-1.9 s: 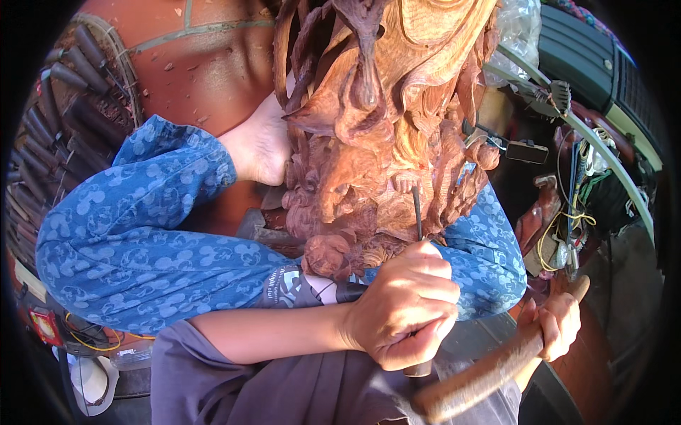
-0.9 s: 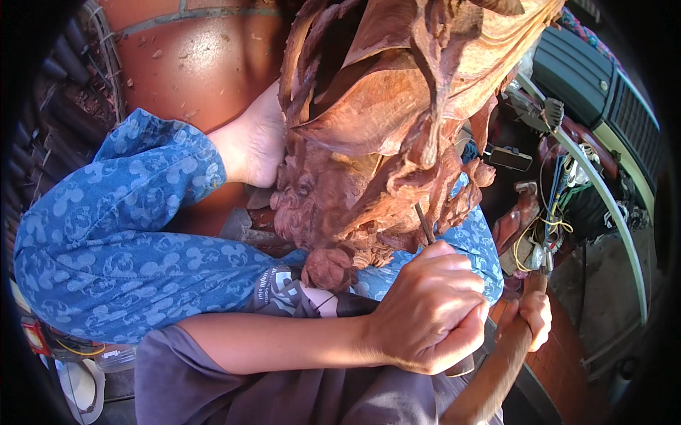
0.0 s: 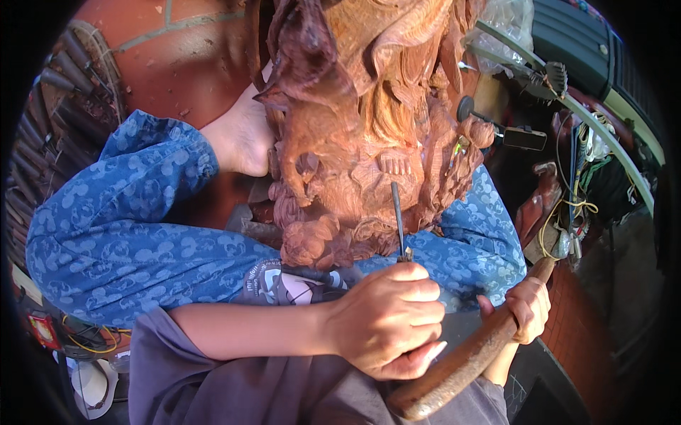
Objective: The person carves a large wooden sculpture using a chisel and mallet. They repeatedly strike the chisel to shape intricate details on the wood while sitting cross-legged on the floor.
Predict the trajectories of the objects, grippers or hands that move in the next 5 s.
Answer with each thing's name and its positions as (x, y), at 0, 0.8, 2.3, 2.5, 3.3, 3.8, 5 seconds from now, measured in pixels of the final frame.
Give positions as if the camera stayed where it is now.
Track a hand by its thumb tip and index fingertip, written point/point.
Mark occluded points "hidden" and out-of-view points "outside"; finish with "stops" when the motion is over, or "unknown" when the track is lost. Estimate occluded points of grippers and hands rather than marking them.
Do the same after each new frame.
narrow steel chisel with wooden handle: (401, 236) (394, 233) (391, 225) stops
wooden stick mallet: (479, 351) (460, 343) (454, 333) (454, 333) (466, 344) (472, 347) (462, 324)
left hand: (427, 344)/(416, 337) (411, 335)/(401, 327) (408, 327)/(391, 318) (410, 325)/(392, 317) (404, 320)/(396, 311) (398, 313)/(391, 306) (402, 324)/(396, 311)
right hand: (481, 291)/(510, 301) (476, 275)/(492, 292) (468, 270)/(488, 284) (468, 270)/(488, 283) (490, 284)/(504, 299) (493, 283)/(501, 299) (477, 264)/(497, 276)

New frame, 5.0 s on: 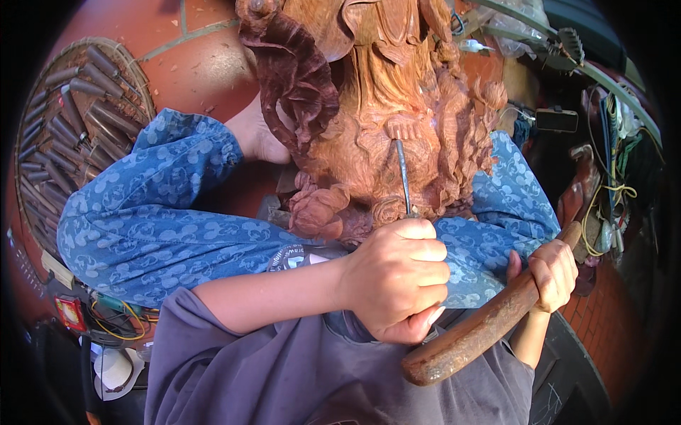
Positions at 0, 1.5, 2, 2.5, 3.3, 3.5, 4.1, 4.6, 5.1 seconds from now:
narrow steel chisel with wooden handle: (406, 195) (411, 185) (407, 183) (404, 193) (412, 191) (411, 189) (411, 185) (413, 170) (414, 163)
wooden stick mallet: (496, 318) (512, 330) (517, 331) (511, 335) (513, 340) (516, 341) (521, 338) (557, 367) (572, 364)
left hand: (424, 312)/(418, 297) (440, 299)/(431, 288) (435, 302)/(424, 291) (435, 314)/(422, 302) (438, 306)/(429, 296) (437, 307)/(427, 295) (448, 310)/(428, 299) (474, 301)/(444, 297) (483, 286)/(457, 287)
right hand: (512, 247)/(534, 260) (537, 252)/(547, 266) (539, 256)/(548, 272) (532, 250)/(549, 270) (539, 253)/(549, 273) (542, 258)/(551, 278) (559, 258)/(567, 276) (577, 267)/(588, 284) (582, 265)/(597, 284)

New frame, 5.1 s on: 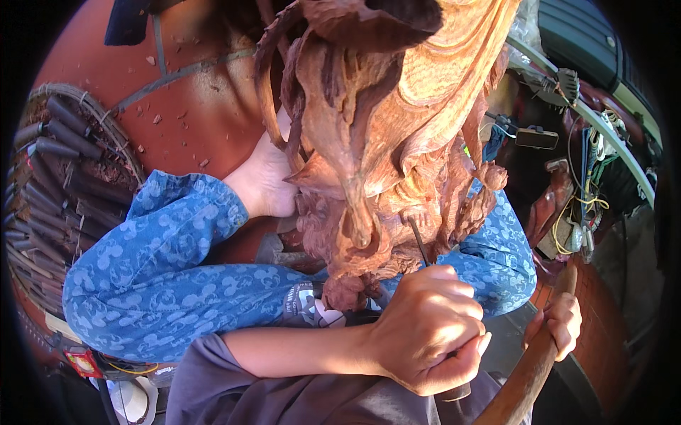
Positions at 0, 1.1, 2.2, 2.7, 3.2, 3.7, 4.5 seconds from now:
narrow steel chisel with wooden handle: (424, 253) (444, 267) (412, 253) stops
wooden stick mallet: (529, 374) (492, 368) (442, 353) (439, 354) (440, 358) (457, 349) (452, 354)
left hand: (466, 348)/(450, 346) (456, 364)/(445, 355) (414, 338)/(399, 332) (415, 337)/(401, 330) (407, 340)/(393, 333) (409, 336)/(400, 328) (413, 340)/(403, 333)
right hand: (541, 305)/(552, 320) (494, 311)/(516, 323) (462, 309)/(477, 321) (458, 311)/(475, 323) (461, 314)/(475, 328) (489, 306)/(492, 321) (478, 306)/(488, 321)

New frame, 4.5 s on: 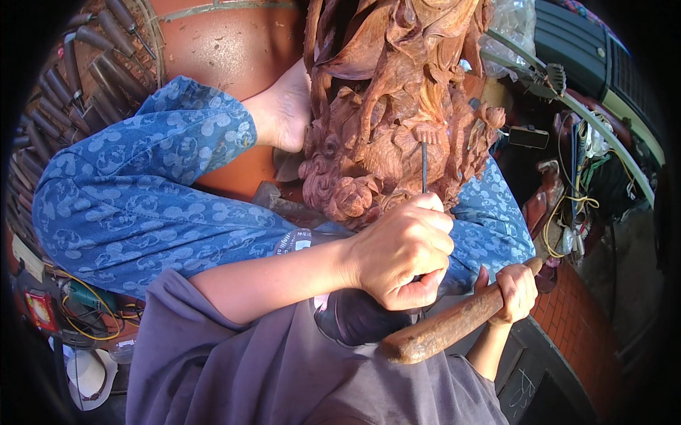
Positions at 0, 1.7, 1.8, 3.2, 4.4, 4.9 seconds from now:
narrow steel chisel with wooden handle: (425, 181) (431, 172) (434, 173) (433, 174) (430, 161) (431, 153)
wooden stick mallet: (463, 318) (507, 338) (505, 328) (518, 333) (539, 322) (539, 316)
left hand: (428, 282)/(416, 273) (458, 279)/(442, 272) (461, 279)/(444, 272) (461, 280)/(445, 273) (485, 256)/(453, 257) (491, 240)/(464, 244)
right hand: (487, 262)/(501, 275) (521, 270)/(533, 278) (522, 272)/(534, 281) (518, 264)/(535, 271) (549, 254)/(559, 264) (547, 254)/(557, 263)

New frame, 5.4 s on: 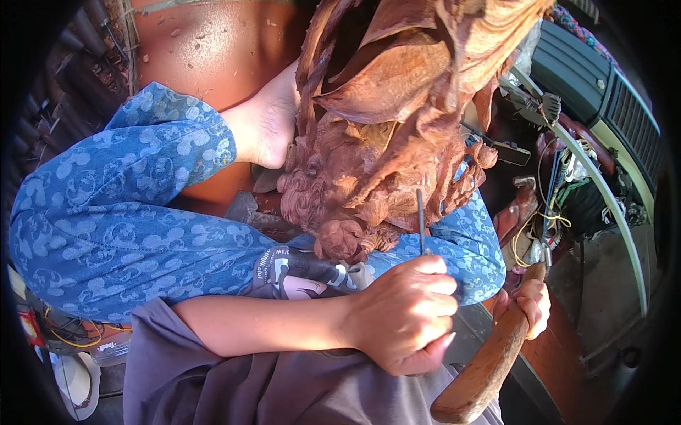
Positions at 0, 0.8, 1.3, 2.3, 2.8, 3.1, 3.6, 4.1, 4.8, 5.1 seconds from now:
narrow steel chisel with wooden handle: (422, 237) (405, 231) (393, 222) (394, 214) (397, 216) (398, 218) (397, 217) (397, 217) (404, 215) (407, 216)
wooden stick mallet: (498, 351) (467, 307) (458, 306) (452, 305) (453, 305) (452, 305) (451, 305) (450, 306) (467, 317) (475, 326)
left hand: (438, 342)/(422, 333) (425, 326)/(404, 307) (416, 311)/(392, 295) (402, 304)/(393, 288) (413, 304)/(394, 288) (413, 307)/(392, 289) (415, 305)/(392, 287) (415, 305)/(392, 288) (423, 301)/(400, 289) (421, 301)/(399, 290)
right hand: (503, 289)/(518, 301) (476, 256)/(493, 272) (467, 256)/(484, 270) (461, 259)/(478, 268) (461, 259)/(478, 268) (460, 262)/(477, 268) (460, 262)/(476, 268) (458, 262)/(476, 268) (489, 263)/(499, 277) (490, 271)/(497, 282)

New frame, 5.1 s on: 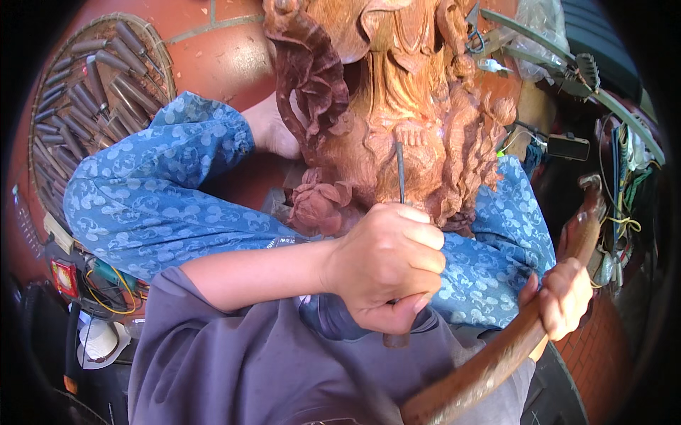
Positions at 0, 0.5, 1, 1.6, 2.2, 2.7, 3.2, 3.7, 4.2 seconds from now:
narrow steel chisel with wooden handle: (402, 189) (407, 179) (402, 194) (412, 190) (408, 185) (412, 177) (404, 156) (407, 171) (409, 192)
wooden stick mallet: (509, 350) (504, 326) (501, 321) (508, 341) (506, 356) (512, 392) (534, 389) (525, 381) (512, 369)
left hand: (422, 299)/(397, 283) (421, 296)/(409, 280) (417, 311)/(403, 293) (426, 304)/(411, 291) (424, 309)/(406, 292) (439, 304)/(414, 289) (455, 278)/(417, 271) (447, 312)/(413, 297) (439, 316)/(415, 304)
right hand: (534, 272)/(543, 288) (533, 244)/(542, 269) (521, 245)/(538, 267) (529, 251)/(542, 275) (546, 286)/(549, 307) (549, 298)/(562, 318) (551, 292)/(566, 309) (540, 284)/(556, 305) (530, 278)/(549, 294)

